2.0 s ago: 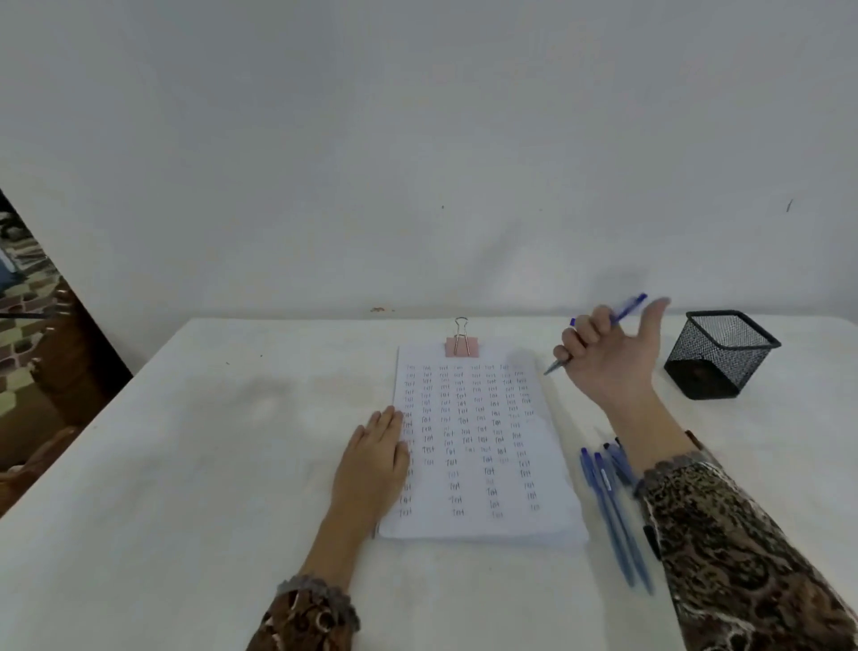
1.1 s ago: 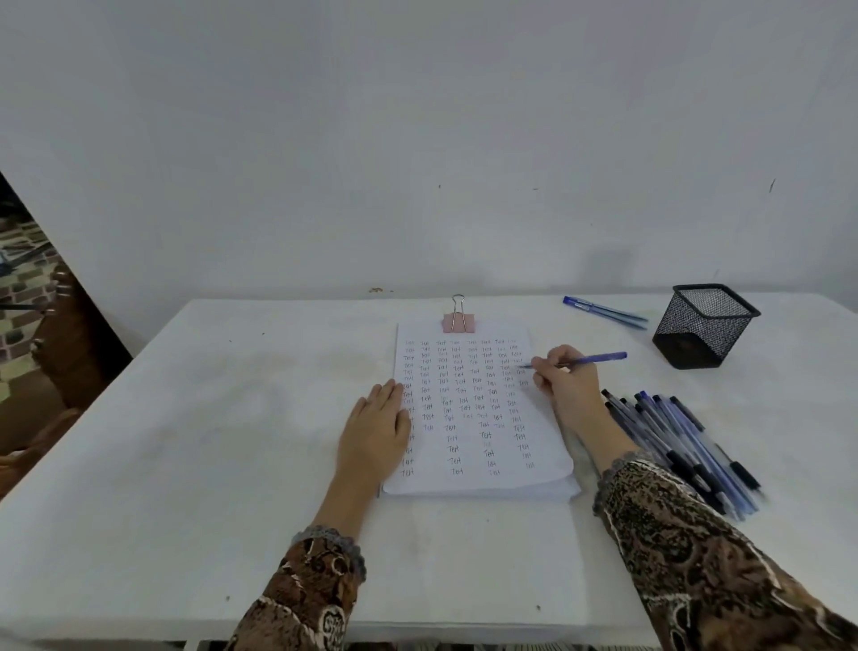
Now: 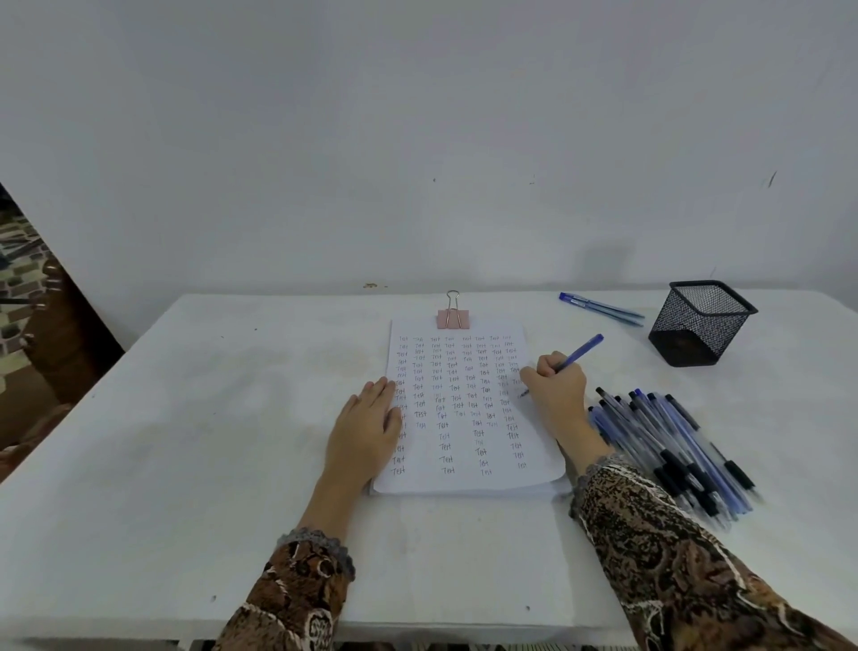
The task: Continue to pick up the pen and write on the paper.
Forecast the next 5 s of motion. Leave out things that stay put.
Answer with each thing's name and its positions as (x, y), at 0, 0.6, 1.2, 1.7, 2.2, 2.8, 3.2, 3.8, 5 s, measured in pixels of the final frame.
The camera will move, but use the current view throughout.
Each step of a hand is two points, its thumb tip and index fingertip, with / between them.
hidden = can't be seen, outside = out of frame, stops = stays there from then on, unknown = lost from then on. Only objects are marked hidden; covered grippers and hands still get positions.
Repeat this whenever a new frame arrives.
blue ballpoint pen: (562, 365) (566, 366) (565, 366) (556, 352) (549, 374) (612, 461) (616, 474) hidden hidden
blue ballpoint pen: (601, 310) (601, 310) (601, 310) (601, 310) (601, 310) (601, 310) (601, 310) (601, 310) (574, 308)
right hand: (532, 377)/(557, 378) (535, 377)/(557, 380) (537, 377)/(557, 379) (567, 328)/(545, 339) (563, 346)/(544, 346) (593, 421)/(608, 417) (582, 430)/(597, 414) (603, 321)/(597, 320) (621, 271)/(590, 315)

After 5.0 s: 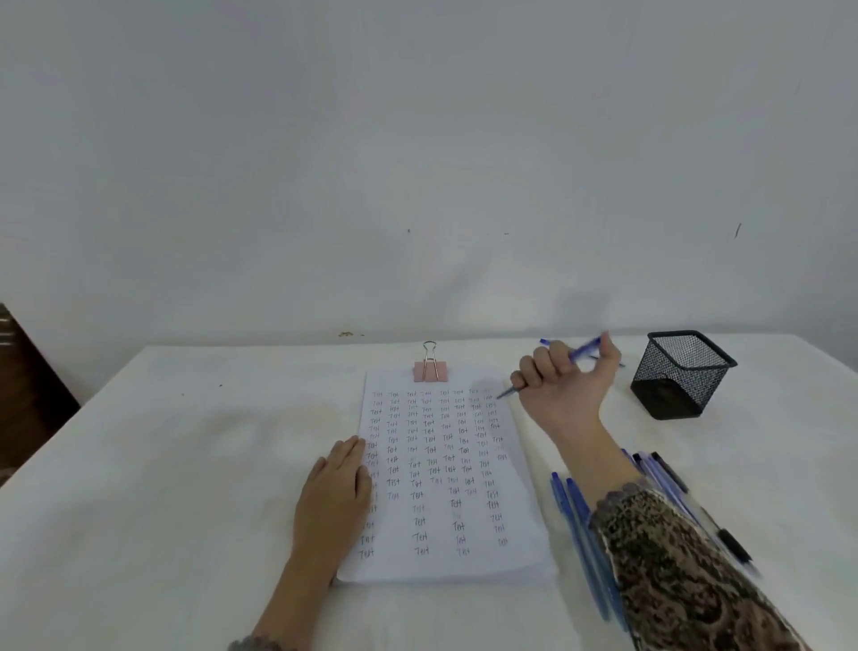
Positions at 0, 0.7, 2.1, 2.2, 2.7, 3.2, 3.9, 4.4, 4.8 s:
blue ballpoint pen: (551, 368) (554, 433) (541, 431) (542, 432) (545, 432) (555, 433) (540, 432) (536, 463) (601, 435)
right hand: (597, 332)/(568, 375) (583, 412)/(553, 415) (508, 450)/(529, 454) (508, 449)/(528, 452) (514, 452)/(533, 457) (519, 446)/(539, 457) (547, 411)/(540, 423) (553, 435)/(534, 436) (593, 419)/(581, 419)

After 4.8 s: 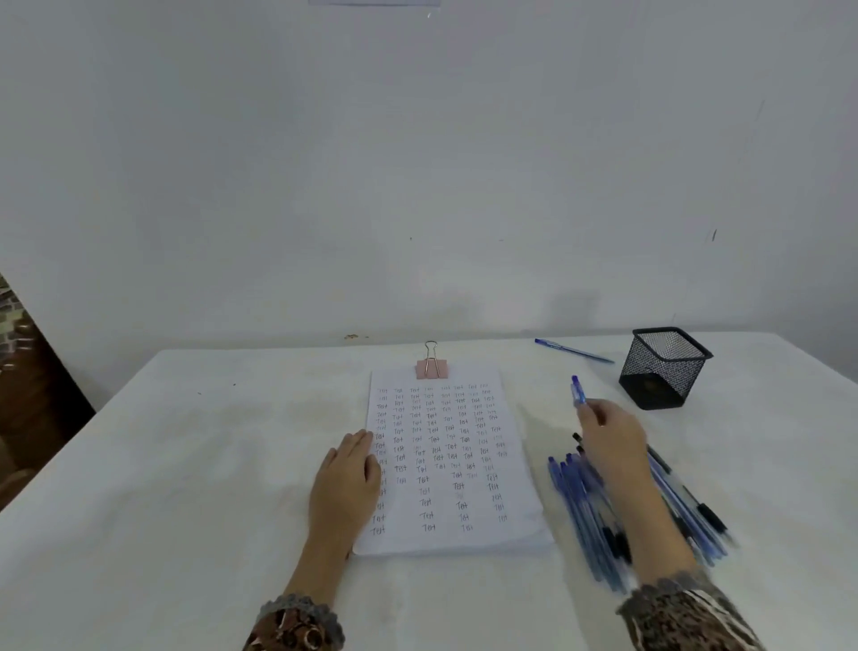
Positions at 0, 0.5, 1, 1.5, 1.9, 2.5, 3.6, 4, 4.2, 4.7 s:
blue ballpoint pen: (574, 350) (574, 350) (574, 350) (574, 351) (562, 357) (522, 398) (546, 433) stops
right hand: (584, 406)/(573, 407) (607, 457)/(623, 453) (585, 349)/(580, 355) (567, 360)/(570, 335) (556, 353)/(549, 349) (561, 362)/(547, 399) (514, 449)/(539, 446) (511, 449)/(533, 446) stops

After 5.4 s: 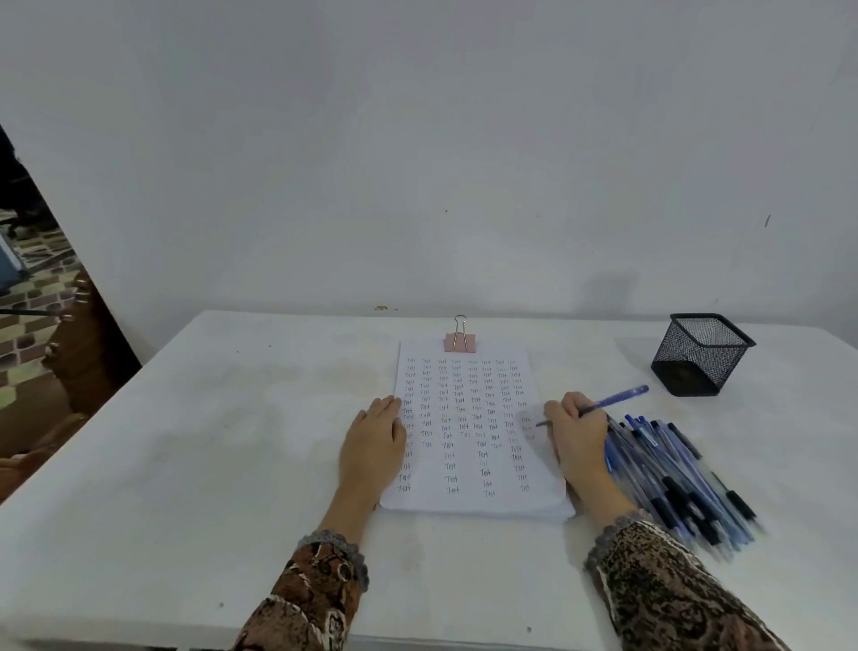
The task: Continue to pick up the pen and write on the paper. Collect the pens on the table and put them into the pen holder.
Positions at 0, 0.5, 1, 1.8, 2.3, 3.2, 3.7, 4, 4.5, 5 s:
blue ballpoint pen: (593, 405) (545, 389) (537, 414) (549, 418) (574, 413) hidden hidden hidden hidden hidden
black mesh pen holder: (700, 354) (700, 354) (700, 354) (700, 354) (700, 354) (700, 354) (653, 327) (610, 348) stops
left hand: (393, 415)/(396, 392) (393, 415)/(396, 390) (391, 410)/(394, 385) (393, 415)/(398, 390) (370, 424)/(372, 400) (391, 455)/(386, 431) (392, 453)/(385, 444) (402, 453)/(380, 436) (398, 447)/(388, 432) (607, 374)/(567, 335)
right hand: (546, 413)/(575, 420) (553, 370)/(540, 360) (542, 383)/(533, 386) (555, 417)/(546, 417) (571, 406)/(564, 409) (694, 374)/(738, 361) (631, 326)/(686, 315) (575, 346)/(637, 336) (624, 374)/(641, 363) (660, 440)/(670, 437)

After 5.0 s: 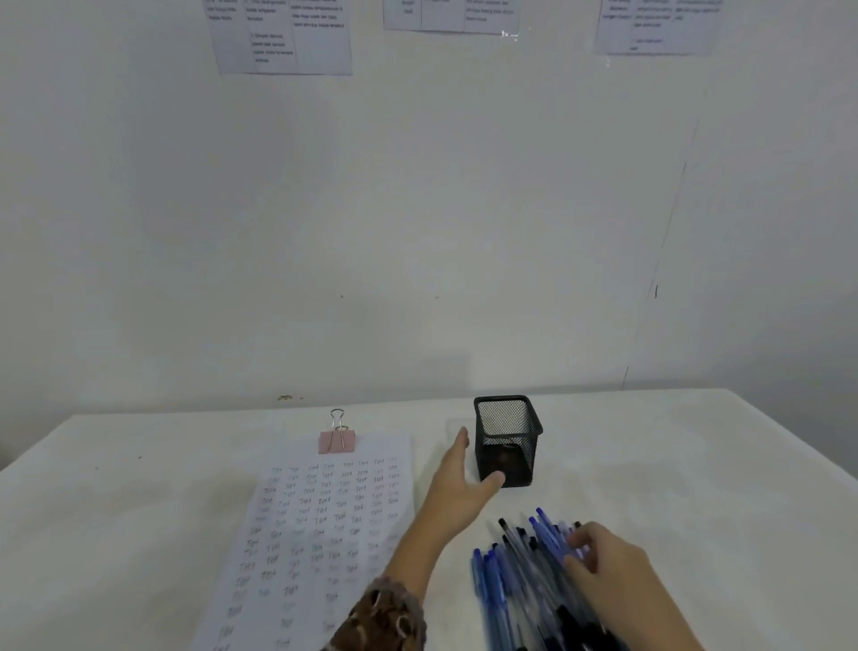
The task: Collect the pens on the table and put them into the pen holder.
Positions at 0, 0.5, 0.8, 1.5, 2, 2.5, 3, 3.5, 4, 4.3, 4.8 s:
bunch of blue and black pens: (570, 564) (587, 561) (582, 566) (582, 569) (585, 556) (597, 526) (601, 504) (594, 483) (529, 363) (523, 359) (512, 379)
left hand: (503, 472)/(465, 426) (525, 469)/(494, 423) (517, 469)/(495, 424) (518, 466)/(497, 423) (518, 466)/(497, 423) (520, 466)/(494, 415) stops
right hand: (557, 553)/(564, 552) (543, 564)/(575, 544) (538, 566)/(582, 538) (548, 578)/(571, 536) (562, 548)/(570, 513) (568, 533)/(574, 479) (555, 511)/(575, 464) (557, 471)/(561, 460) (498, 365)/(507, 356) (501, 358)/(504, 357) (489, 386)/(492, 370)

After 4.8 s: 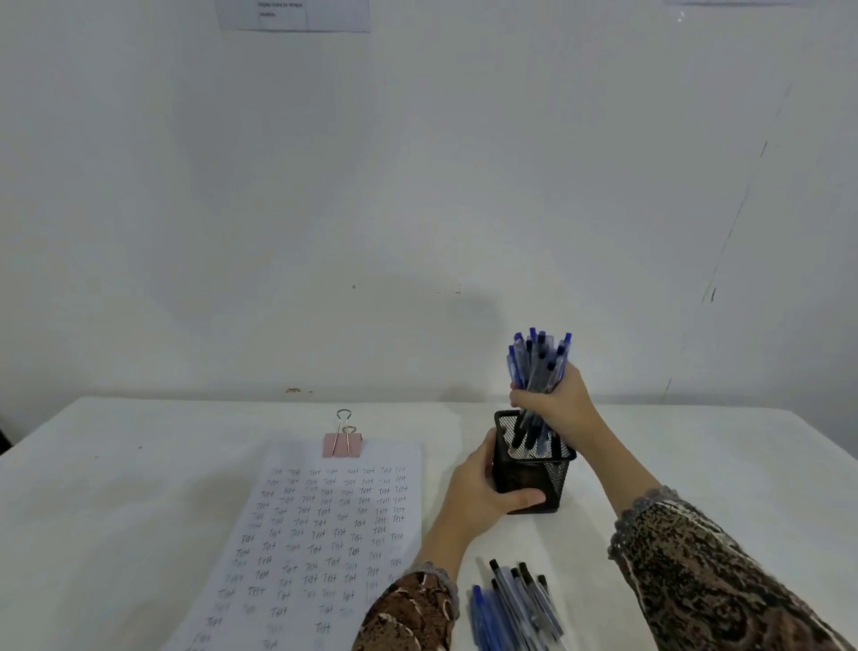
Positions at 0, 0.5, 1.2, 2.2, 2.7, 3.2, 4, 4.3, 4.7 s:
bunch of blue and black pens: (538, 392) (536, 420) (530, 442) (530, 442) (530, 442) (530, 442) (530, 442) (530, 442) hidden
bunch of blue and black pens: (515, 611) (515, 611) (515, 611) (520, 631) (523, 632) (550, 613) (619, 530) (576, 377) (523, 401)
left hand: (547, 497)/(519, 434) (545, 494)/(520, 430) (546, 492)/(525, 432) (555, 479)/(523, 433) (551, 485)/(522, 438) stops
right hand: (511, 398)/(515, 380) (514, 416)/(535, 359) (562, 445)/(557, 426) (472, 646)/(544, 561) outside/(542, 598) (522, 619)/(553, 597) (567, 530)/(575, 529) (541, 373)/(542, 365) (496, 402)/(513, 386)

